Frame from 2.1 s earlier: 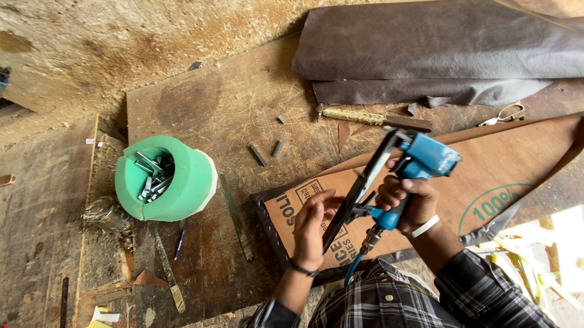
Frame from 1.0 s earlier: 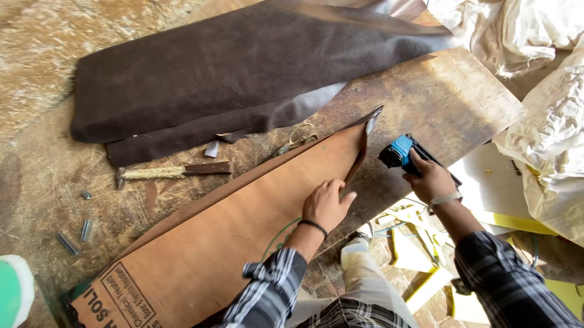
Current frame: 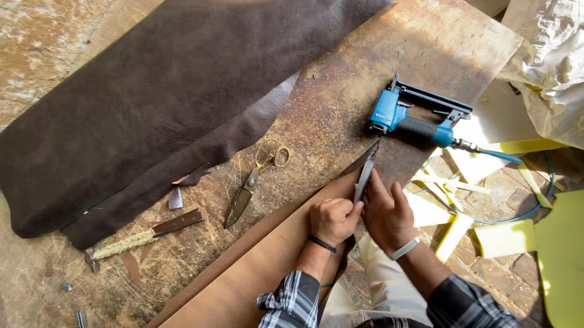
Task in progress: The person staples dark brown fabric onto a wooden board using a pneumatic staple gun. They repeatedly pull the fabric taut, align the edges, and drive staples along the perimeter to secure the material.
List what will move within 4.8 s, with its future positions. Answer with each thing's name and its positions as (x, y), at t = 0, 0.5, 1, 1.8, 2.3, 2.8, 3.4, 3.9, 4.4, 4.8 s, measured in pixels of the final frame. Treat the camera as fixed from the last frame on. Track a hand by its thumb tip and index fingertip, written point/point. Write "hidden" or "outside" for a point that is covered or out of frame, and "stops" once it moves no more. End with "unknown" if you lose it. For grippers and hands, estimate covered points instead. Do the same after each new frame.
blue pneumatic staple gun: (415, 118) (412, 116) (419, 212) (388, 206) (362, 164) (362, 164) (354, 155) (397, 233) (378, 241) (356, 231)
tapered wooden board covered in dark brown fabric: (269, 260) (250, 292) (257, 306) (246, 310) (255, 298) (266, 293) (232, 322) (231, 319) outside (240, 314)
left hand: (357, 199)/(342, 213) (353, 194)/(335, 181) (360, 207)/(351, 198) (356, 252)/(331, 253) (357, 240)/(338, 250) (361, 239)/(343, 254) (345, 229)/(329, 231) (344, 226)/(328, 228) (330, 218)/(317, 220) (352, 279)/(326, 274)
right hand: (385, 184)/(357, 168) (394, 143)/(408, 105) (413, 232)/(417, 227) (384, 222)/(387, 195) (394, 202)/(395, 181) (386, 252)/(360, 215) (352, 182)/(346, 131) (395, 250)/(399, 240) (372, 259)/(382, 251) (364, 252)/(360, 217)

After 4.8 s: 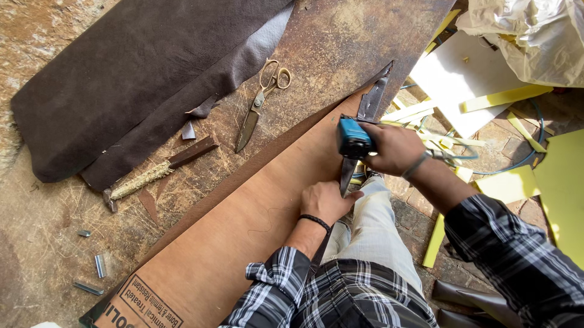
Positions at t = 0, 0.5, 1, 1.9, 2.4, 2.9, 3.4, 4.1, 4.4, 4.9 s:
blue pneumatic staple gun: (358, 138) (335, 126) (335, 126) (376, 168) (365, 181) (331, 141) (339, 138) (333, 141) (337, 153) (363, 190)
tapered wooden board covered in dark brown fabric: (255, 210) (251, 206) (259, 199) (245, 217) (244, 215) (236, 225) (246, 224) (240, 227) (239, 237) (241, 232)
left hand: (359, 193)/(334, 197) (341, 177)/(329, 189) (341, 180)/(328, 193) (332, 179)/(319, 183) (314, 177)/(312, 175) (337, 212)/(323, 210) (340, 210)/(330, 219) (331, 208)/(322, 213) (327, 206)/(296, 184) (321, 201)/(295, 179)
right hand: (368, 159)/(360, 126) (374, 173)/(358, 161) (360, 152)/(341, 151) (380, 187)/(388, 184) (369, 207)/(377, 201) (333, 163)/(324, 136) (358, 204)/(332, 198) (335, 177)/(333, 136) (341, 175)/(339, 147) (368, 213)/(379, 207)

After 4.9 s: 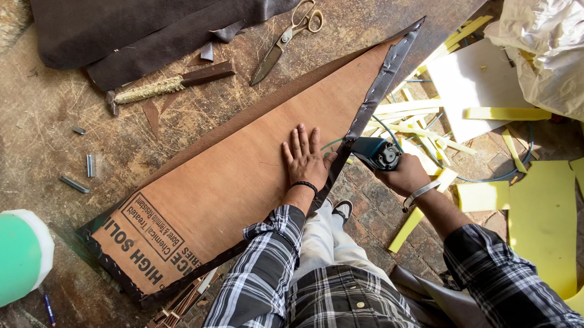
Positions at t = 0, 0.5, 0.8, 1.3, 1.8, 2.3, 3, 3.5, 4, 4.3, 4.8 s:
blue pneumatic staple gun: (376, 153) (363, 181) (359, 193) (366, 195) (369, 180) (355, 170) (386, 22) outside outside outside (410, 7)
tapered wooden board covered in dark brown fabric: (251, 166) (253, 164) (257, 164) (259, 163) (251, 162) (277, 159) (283, 59) (322, 53) (361, 8) (344, 2) (332, 13)
left hand: (335, 151)/(315, 125) (334, 151)/(314, 122) (335, 154)/(315, 123) (330, 153)/(318, 121) (303, 146)/(304, 132) (249, 118)/(245, 119) (256, 66)/(236, 72) (274, 99)/(250, 115) outside outside outside
right hand: (378, 173)/(388, 171) (361, 196)/(375, 195) (360, 208)/(373, 208) (361, 212)/(377, 216) (360, 200)/(373, 208) (348, 192)/(361, 195) (370, 79)/(380, 46) (400, 10)/(398, 6) outside outside (376, 58)/(401, 25)

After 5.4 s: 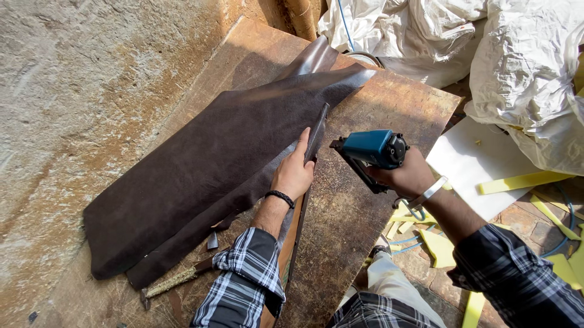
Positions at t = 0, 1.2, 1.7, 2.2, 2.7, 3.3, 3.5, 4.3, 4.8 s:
blue pneumatic staple gun: (374, 155) (338, 212) (316, 246) (323, 190) (303, 220) (330, 230) (332, 233) (332, 233) (334, 223)
tapered wooden board covered in dark brown fabric: (292, 223) (280, 244) (276, 248) (273, 244) (268, 249) (248, 220) (256, 228) (243, 231) (244, 236)
left hand: (310, 165)/(302, 129) (275, 202)/(291, 168) (289, 212)/(291, 175) (284, 215)/(277, 176) (275, 228)/(269, 178) (241, 169)/(228, 137) (247, 185)/(238, 163) (244, 211)/(220, 180) (244, 212)/(223, 173)
right hand: (370, 172)/(370, 159) (338, 228)/(345, 221) (321, 255)/(327, 248) (332, 202)/(338, 187) (312, 233)/(321, 224) (316, 237)/(321, 213) (271, 211)/(267, 217) (250, 208)/(244, 220) (344, 242)/(346, 197)

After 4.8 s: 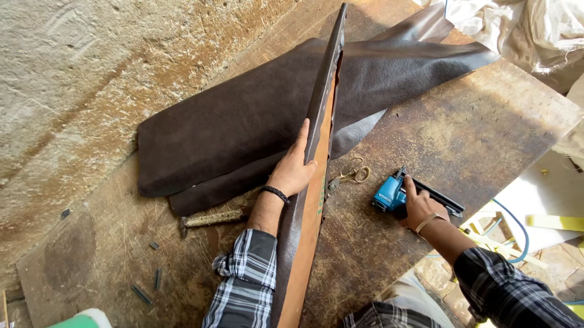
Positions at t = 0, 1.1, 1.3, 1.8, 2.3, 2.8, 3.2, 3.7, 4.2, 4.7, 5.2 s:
blue pneumatic staple gun: (406, 196) (369, 139) (368, 149) (407, 179) (399, 199) (399, 199) (399, 199) (399, 199) (399, 199) (407, 197) (356, 162)
tapered wooden board covered in dark brown fabric: (308, 187) (315, 181) (316, 186) (288, 214) (289, 218) (291, 218) (294, 177) (285, 186) (289, 177) (292, 187) (290, 188)
brass-handled scissors: (341, 178) (341, 178) (341, 178) (341, 178) (321, 197) (235, 246) stops
left hand: (313, 162)/(302, 116) (313, 170)/(305, 119) (317, 174)/(304, 121) (288, 235)/(263, 216) (294, 242)/(266, 221) (295, 221)/(272, 209) (299, 168)/(270, 154) (269, 183)/(271, 164) (289, 151)/(267, 124) (292, 168)/(270, 134) (284, 176)/(263, 141)
right hand: (396, 222)/(408, 178) (362, 166)/(362, 157) (361, 174)/(361, 166) (401, 196)/(391, 169) (331, 196)/(327, 174) (337, 205)/(329, 195) (323, 203)/(320, 211) (295, 156)/(285, 168) (301, 161)/(289, 169) (388, 220)/(402, 190) (356, 176)/(357, 172)

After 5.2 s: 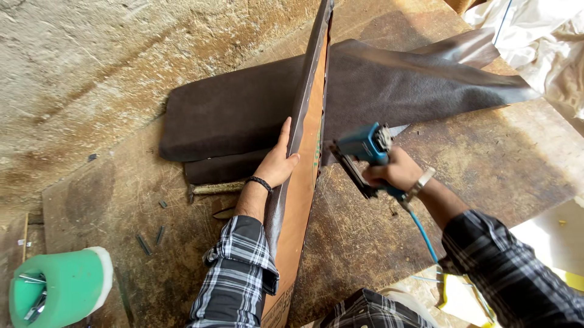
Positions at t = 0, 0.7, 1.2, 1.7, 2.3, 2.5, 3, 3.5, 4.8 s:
blue pneumatic staple gun: (370, 157) (334, 136) (335, 160) (368, 194) (368, 194) (368, 194) (365, 190) (358, 181) (366, 208)
tapered wooden board covered in dark brown fabric: (299, 169) (297, 168) (297, 180) (295, 199) (295, 196) (296, 195) (292, 192) (304, 197) (294, 222)
left hand: (297, 156)/(285, 117) (297, 158)/(285, 114) (302, 195)/(278, 146) (305, 212)/(281, 172) (292, 189)/(282, 160) (303, 164)/(290, 131) (297, 194)/(284, 152) (300, 196)/(288, 154) (294, 240)/(280, 200)
right hand: (367, 174)/(370, 171) (340, 159)/(338, 151) (339, 180)/(343, 173) (324, 184)/(313, 197) (314, 173)/(302, 174) (313, 169)/(302, 173) (354, 210)/(366, 188) (356, 193)/(360, 186) (321, 208)/(313, 224)

